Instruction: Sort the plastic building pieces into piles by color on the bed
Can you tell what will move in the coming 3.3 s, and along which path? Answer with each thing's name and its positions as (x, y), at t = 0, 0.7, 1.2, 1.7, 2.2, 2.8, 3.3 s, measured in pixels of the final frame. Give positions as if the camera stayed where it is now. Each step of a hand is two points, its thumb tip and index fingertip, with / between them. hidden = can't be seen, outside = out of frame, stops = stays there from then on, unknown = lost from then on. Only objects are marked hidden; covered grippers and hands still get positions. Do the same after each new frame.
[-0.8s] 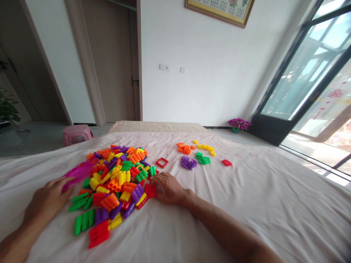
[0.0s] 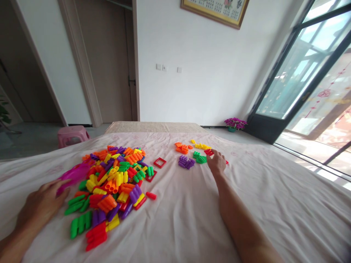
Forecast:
red multi-tube block: (209, 152) (219, 162) stops
red single tube piece: (151, 196) (151, 196) (151, 195) (176, 162) (214, 156) (208, 158) hidden
right hand: (209, 156)/(211, 151) (193, 159)/(189, 156) (152, 202)/(151, 192) (176, 165)/(176, 164) (214, 157)/(214, 157) (195, 160)/(194, 159) (179, 163)/(176, 162)

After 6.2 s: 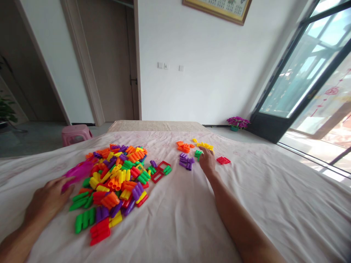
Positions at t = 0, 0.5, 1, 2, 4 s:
right hand: (203, 155)/(199, 149) (213, 160)/(211, 156) (213, 161)/(212, 159) (169, 173)/(165, 165) unknown

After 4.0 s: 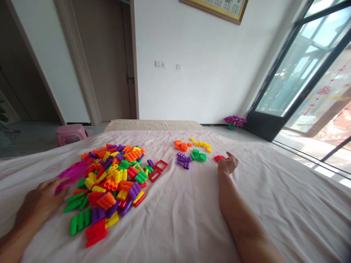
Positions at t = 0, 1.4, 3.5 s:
purple double tube piece: (150, 163) (150, 163) (175, 152)

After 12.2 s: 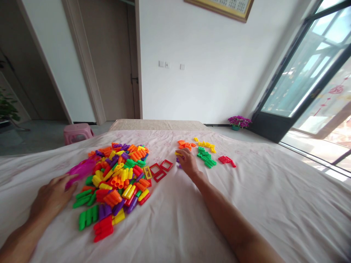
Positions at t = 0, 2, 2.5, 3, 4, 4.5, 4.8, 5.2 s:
orange tube piece: hidden (162, 166) (194, 149) (194, 147) hidden hidden hidden hidden
red double tube piece: (145, 183) (145, 183) (145, 183) (145, 183) (145, 183) (145, 183) (148, 184) (160, 164)
right hand: (178, 154)/(175, 153) (163, 168)/(158, 164) (191, 151)/(192, 149) (190, 149)/(192, 149) unknown

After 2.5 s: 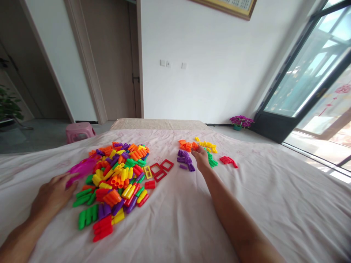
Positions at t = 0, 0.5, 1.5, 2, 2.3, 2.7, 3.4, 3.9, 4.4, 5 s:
red double tube piece: (150, 185) (150, 185) (150, 185) (150, 185) (149, 184) (161, 164) (181, 146) (178, 146) (176, 145) (215, 147)

